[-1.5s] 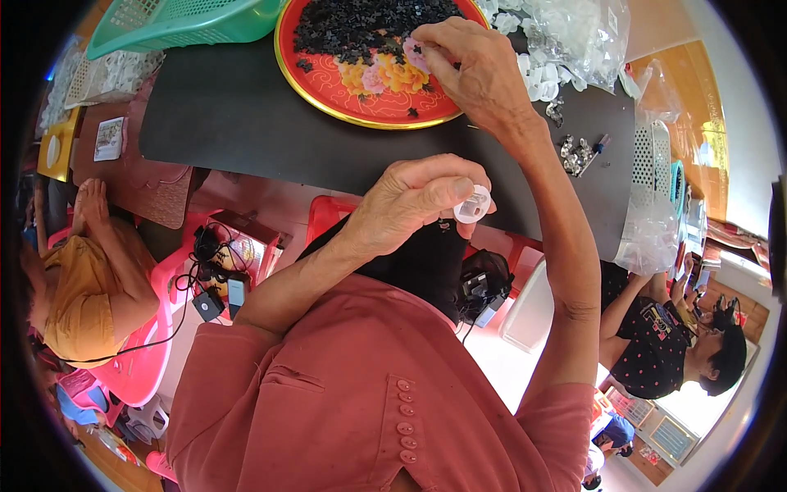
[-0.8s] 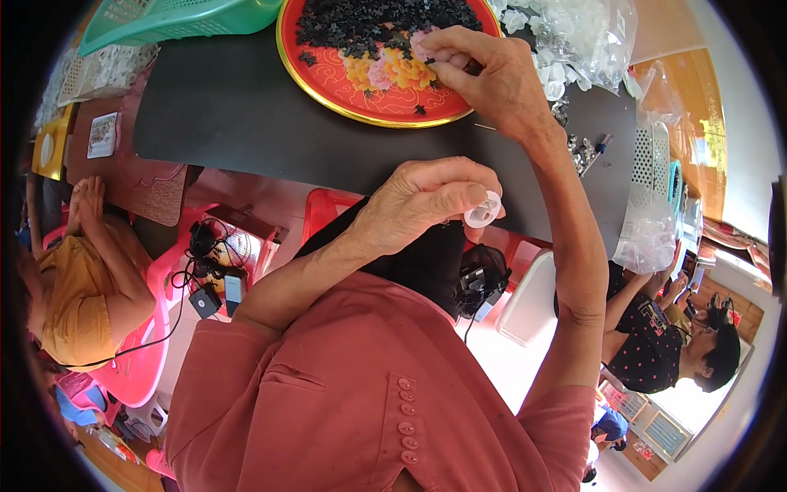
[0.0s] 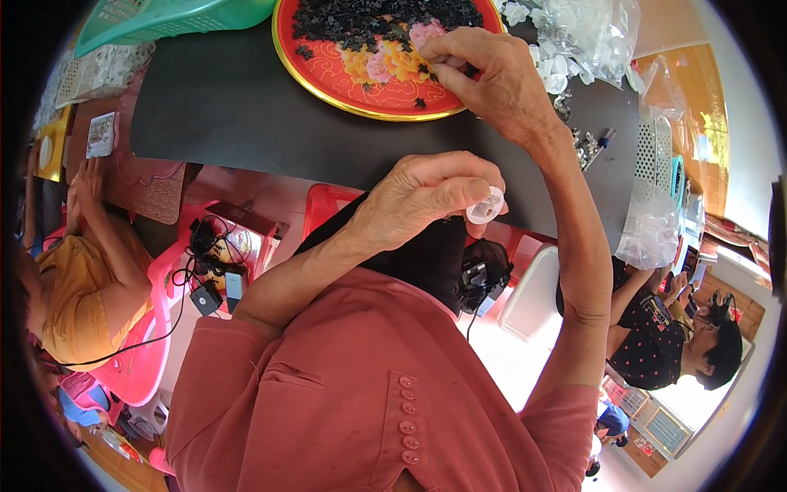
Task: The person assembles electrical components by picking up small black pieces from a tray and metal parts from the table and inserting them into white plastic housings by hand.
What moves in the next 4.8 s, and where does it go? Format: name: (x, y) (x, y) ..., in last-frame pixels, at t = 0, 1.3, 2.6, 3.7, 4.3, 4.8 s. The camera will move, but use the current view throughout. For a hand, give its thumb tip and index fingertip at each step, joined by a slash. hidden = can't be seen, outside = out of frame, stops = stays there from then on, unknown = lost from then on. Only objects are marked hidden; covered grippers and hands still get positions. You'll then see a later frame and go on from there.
round white plastic housing: (486, 204) (484, 205) (481, 187) (498, 180) (496, 185) (494, 188)
small black plastic piece: hidden hidden (424, 56) (507, 171) (502, 178) (502, 181)
left hand: (479, 182)/(496, 194) (478, 182)/(496, 194) (471, 160)/(491, 170) (491, 151)/(510, 163) (492, 155)/(506, 168) (492, 152)/(500, 179)
right hand: (443, 64)/(433, 50) (424, 72)/(429, 66) (434, 58)/(434, 49) (519, 177)/(524, 171) (514, 183)/(519, 182) (511, 188)/(516, 184)

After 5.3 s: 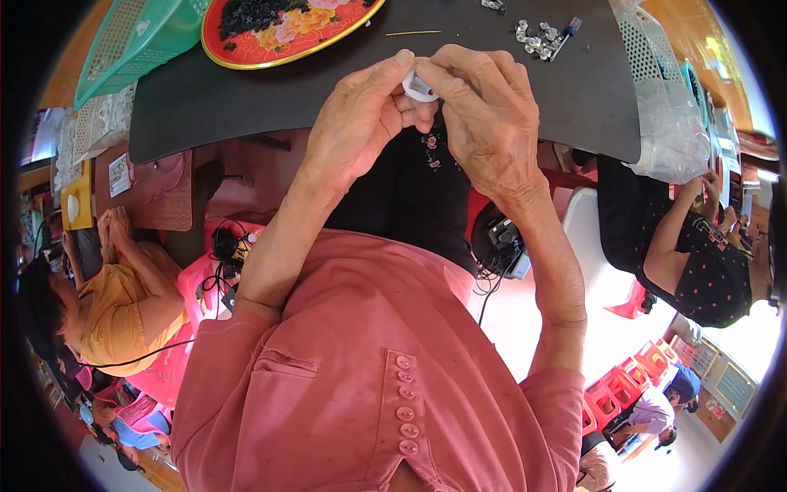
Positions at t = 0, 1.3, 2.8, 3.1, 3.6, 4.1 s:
left hand: (399, 53)/(433, 81) (403, 67)/(435, 89) (393, 64)/(427, 75) (393, 64)/(431, 77) (402, 68)/(433, 82) (398, 74)/(425, 81)
right hand: (441, 99)/(432, 73) (435, 108)/(419, 65) (439, 119)/(434, 78) (435, 120)/(429, 87) (448, 120)/(432, 83) (456, 111)/(446, 75)

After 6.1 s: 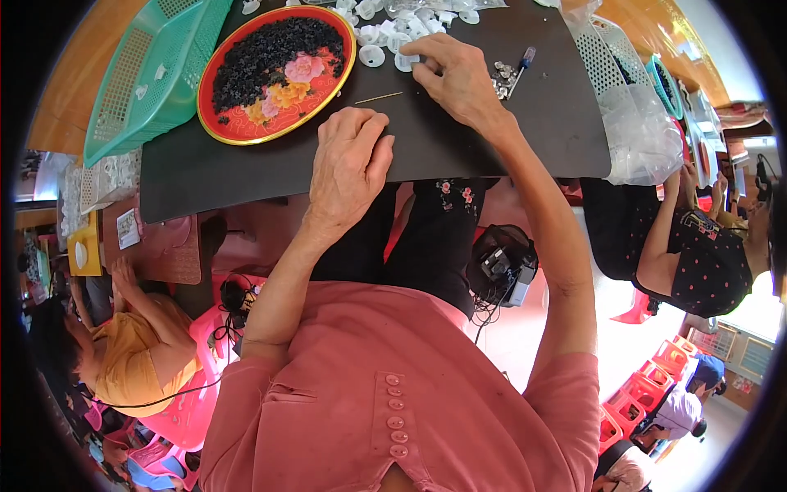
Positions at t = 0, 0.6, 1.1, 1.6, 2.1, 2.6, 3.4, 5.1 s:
round white plastic housing: (407, 59) (410, 93) (405, 142) (410, 152) (407, 146) (406, 144) (408, 152) hidden
left hand: (387, 142)/(384, 120) (372, 126)/(375, 110) (377, 132)/(398, 129) (388, 142)/(407, 133) (386, 140)/(405, 128) (385, 133)/(402, 126) (387, 140)/(406, 136) unknown
right hand: (419, 68)/(407, 52) (427, 94)/(418, 75) (425, 139)/(413, 123) (419, 144)/(412, 136) (520, 86)/(517, 73) (492, 52)/(491, 44) (457, 41)/(451, 33) (455, 63)/(448, 55)

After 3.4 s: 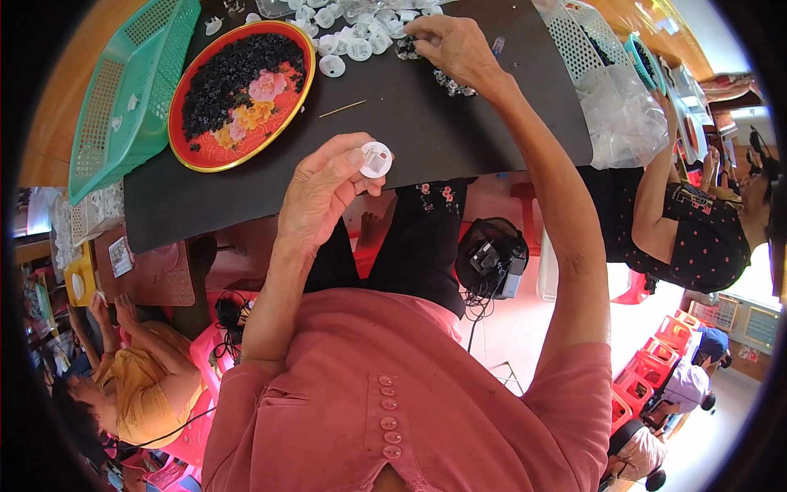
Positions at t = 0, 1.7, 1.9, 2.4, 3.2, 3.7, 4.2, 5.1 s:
round white plastic housing: (375, 160) hidden (378, 160) (365, 142) (366, 141) (366, 147) (363, 150) (360, 146)
small silver metal part: hidden hidden (398, 56) (378, 112) (366, 150) (366, 149) (363, 152) (359, 147)
right hand: (420, 38)/(414, 30) (419, 61)/(411, 54) (416, 66)/(408, 59) (393, 116)/(384, 102) (378, 152)/(374, 145) (382, 151)/(372, 136) (379, 154)/(364, 138) (386, 145)/(364, 125)

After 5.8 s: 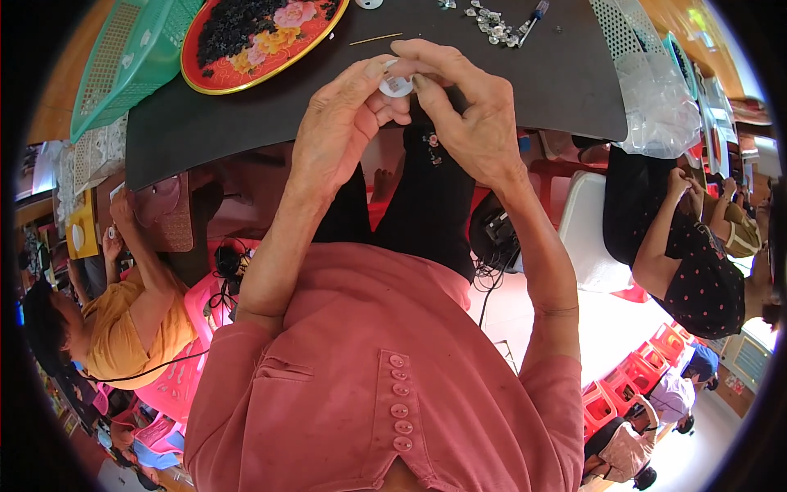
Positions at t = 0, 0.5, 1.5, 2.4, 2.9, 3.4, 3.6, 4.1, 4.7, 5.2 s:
round white plastic housing: (396, 81) (398, 91) (383, 88) (359, 91) (355, 89) (348, 89) (355, 91) stops
left hand: (367, 68)/(401, 67) (363, 78)/(404, 71) (351, 75)/(384, 65) (343, 94)/(368, 78) (337, 92)/(365, 76) (330, 84)/(359, 81) (337, 92)/(366, 80) stops
right hand: (421, 81)/(401, 48) (441, 65)/(431, 40) (440, 80)/(430, 59) (282, 17)/(272, 15) (284, 32)/(278, 26) (275, 43)/(273, 38) (282, 33)/(275, 27) (277, 46)/(273, 42) (280, 50)/(274, 47) (298, 34)/(287, 32)

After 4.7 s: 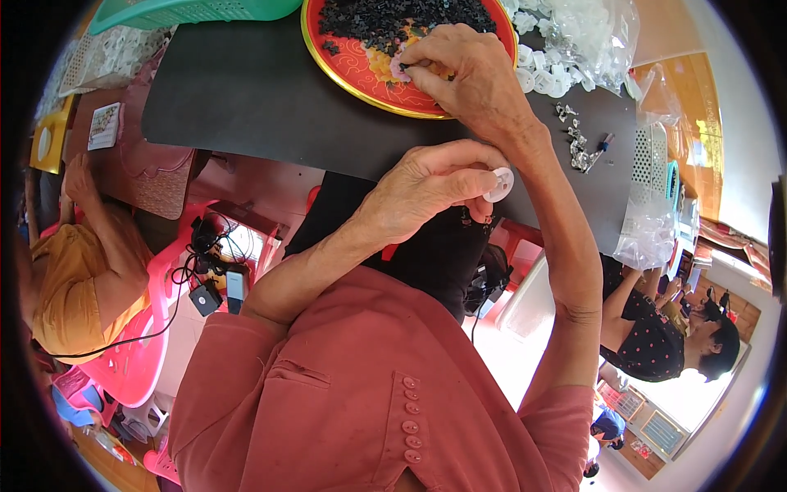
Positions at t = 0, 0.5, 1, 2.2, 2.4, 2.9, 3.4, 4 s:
small black plastic piece: (403, 68) (410, 70) (410, 70) (406, 75) (406, 75) hidden hidden (480, 100)
right hand: (416, 71)/(412, 63) (446, 69)/(438, 59) (427, 73)/(422, 59) (417, 76)/(416, 71) (417, 78)/(409, 68) (420, 85)/(407, 76) (431, 85)/(417, 71) (496, 105)/(488, 92)

